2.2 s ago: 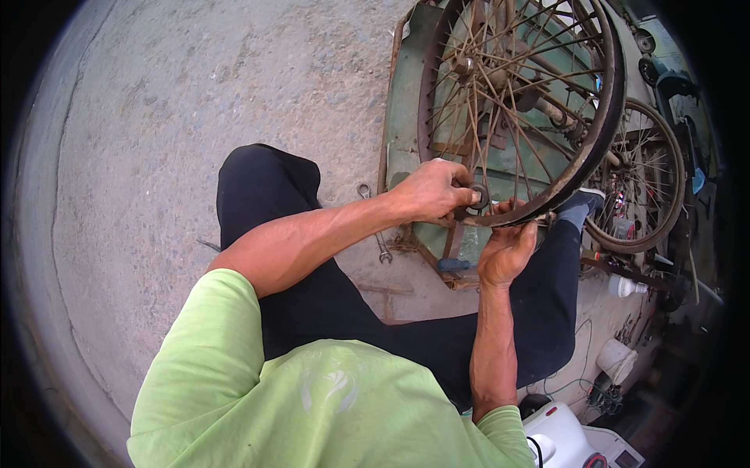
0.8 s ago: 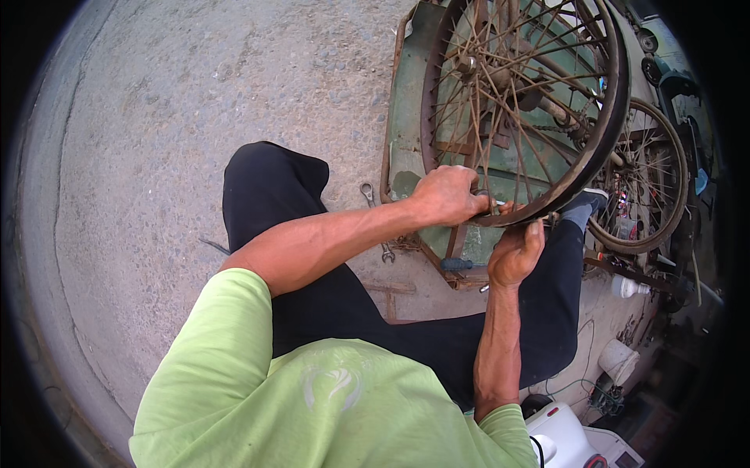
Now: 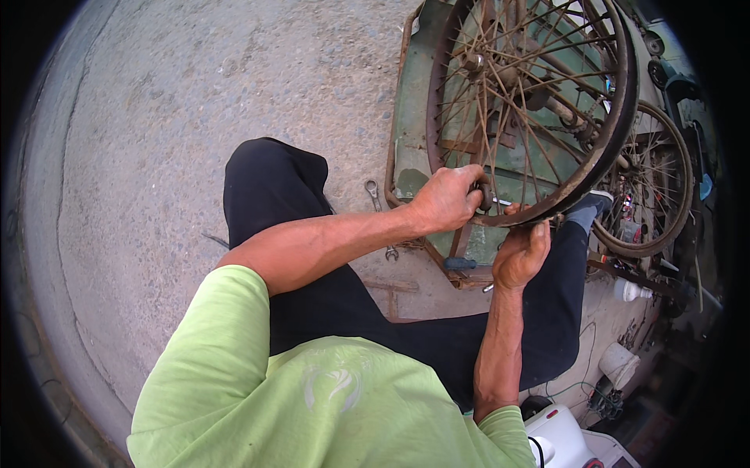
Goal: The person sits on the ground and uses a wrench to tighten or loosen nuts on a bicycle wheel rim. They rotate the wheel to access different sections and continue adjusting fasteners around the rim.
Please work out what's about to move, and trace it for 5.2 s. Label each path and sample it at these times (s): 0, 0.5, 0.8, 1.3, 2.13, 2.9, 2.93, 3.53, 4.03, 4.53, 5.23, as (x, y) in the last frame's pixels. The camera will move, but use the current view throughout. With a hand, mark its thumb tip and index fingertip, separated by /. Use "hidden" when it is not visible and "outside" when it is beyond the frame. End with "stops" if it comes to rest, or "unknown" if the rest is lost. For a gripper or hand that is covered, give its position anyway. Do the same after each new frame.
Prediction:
right hand: (541, 226)/(529, 204) (540, 227)/(529, 202) (538, 228)/(528, 203) (537, 228)/(527, 205) (535, 228)/(526, 203) (514, 198)/(508, 191) (509, 195)/(503, 189) (499, 195)/(496, 193) stops

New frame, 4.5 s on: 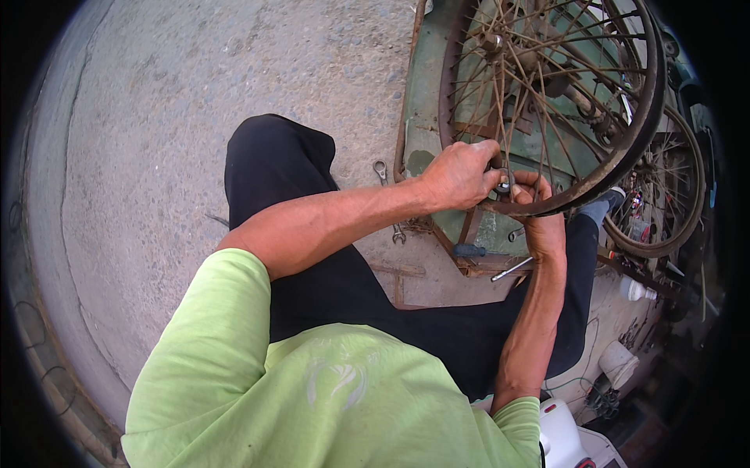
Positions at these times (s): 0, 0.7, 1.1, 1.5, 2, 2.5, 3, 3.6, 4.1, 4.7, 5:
left hand: (499, 176)/(489, 158) (502, 175)/(492, 166) (501, 176)/(493, 163) (503, 177)/(491, 163) (502, 183)/(475, 188) (511, 186)/(492, 192) (521, 181)/(504, 194) (510, 185)/(496, 189) (503, 183)/(492, 177) (494, 177)/(488, 164) (493, 179)/(488, 164)
right hand: (513, 182)/(511, 177) (515, 185)/(513, 183) (515, 187)/(513, 185) (513, 188)/(513, 185) (515, 184)/(510, 184) (518, 122)/(493, 131) (537, 134)/(502, 139) (534, 134)/(513, 149) (518, 174)/(512, 166) (512, 175)/(512, 167) (508, 179)/(509, 169)

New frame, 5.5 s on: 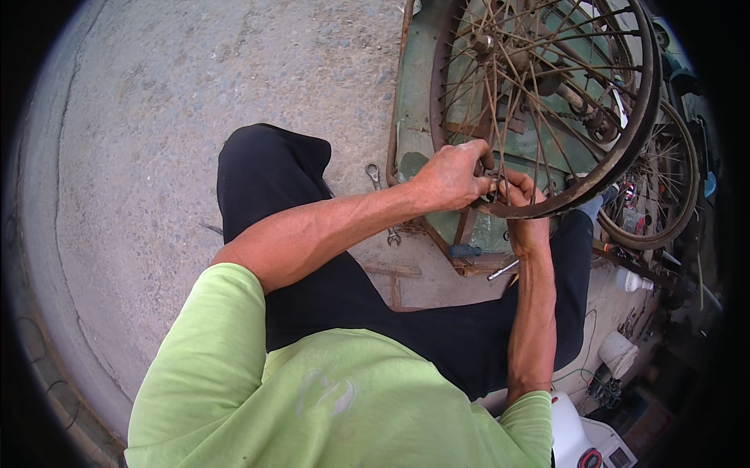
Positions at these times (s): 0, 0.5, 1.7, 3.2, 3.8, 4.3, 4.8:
rusty spoked wheel rim without tire: (541, 73) (540, 72) (541, 74) (539, 77) (538, 76) (525, 67) (521, 62)
small round spoke wrench: (490, 185) (493, 187) (494, 179) (488, 191) (487, 177) (480, 180) (476, 174)
left hand: (487, 183)/(482, 165) (492, 180)/(486, 167) (495, 179)/(486, 164) (497, 186)/(485, 187) (493, 184)/(479, 166) (485, 192)/(477, 169) (488, 190)/(483, 173)
right hand: (502, 180)/(499, 172) (512, 176)/(502, 175) (507, 135)/(484, 148) (499, 136)/(476, 148) (498, 169)/(490, 172) (483, 176)/(478, 166) (492, 177)/(489, 171)

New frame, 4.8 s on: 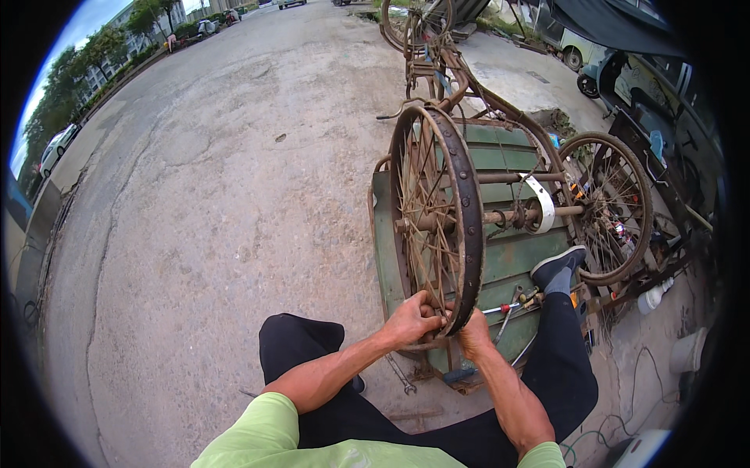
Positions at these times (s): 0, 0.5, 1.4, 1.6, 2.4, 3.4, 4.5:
rusty spoked wheel rim without tire: (434, 222) (436, 222) (434, 222) (437, 220) (415, 235) (399, 228) (399, 227)
small round spoke wrench: (430, 314) (431, 314) (428, 299) (427, 304) (399, 298) hidden hidden
left hand: (441, 321)/(436, 311) (441, 321)/(436, 310) (437, 306)/(432, 291) (434, 305)/(434, 294) (398, 274)/(408, 285) stops
right hand: (443, 311)/(442, 308) (443, 316)/(448, 311) (445, 304)/(443, 304) (456, 307)/(453, 314) (463, 323)/(467, 314) (453, 322)/(458, 313) (453, 322)/(457, 314)

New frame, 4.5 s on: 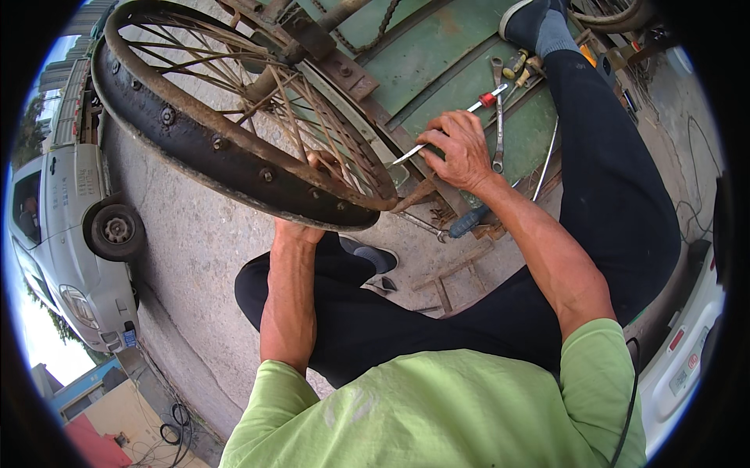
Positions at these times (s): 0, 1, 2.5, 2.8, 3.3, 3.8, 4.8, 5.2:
left hand: (304, 157)/(323, 156) (305, 167)/(316, 161) (245, 144)/(279, 145) (217, 146)/(255, 130) (167, 118)/(210, 89) (139, 93)/(182, 57) (355, 186)/(368, 180) (341, 189)/(362, 184)

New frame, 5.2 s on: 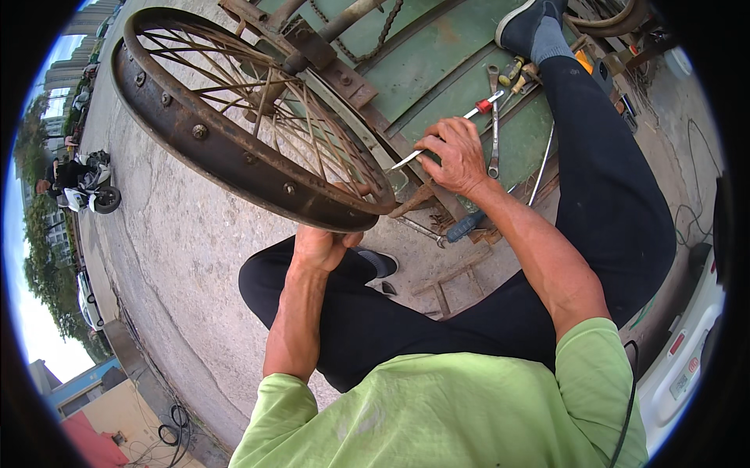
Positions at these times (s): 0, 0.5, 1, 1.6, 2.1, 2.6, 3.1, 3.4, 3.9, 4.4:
small round spoke wrench: hidden (305, 232) (238, 210) hidden hidden hidden (268, 219) (224, 204) hidden hidden
left hand: (340, 193)/(361, 189) (286, 197)/(328, 180) (202, 182)/(238, 139) (350, 178)/(358, 171) (352, 178)/(364, 174) (310, 193)/(351, 180) (236, 178)/(293, 141) (193, 178)/(239, 123) (318, 179)/(334, 175) (349, 179)/(360, 174)

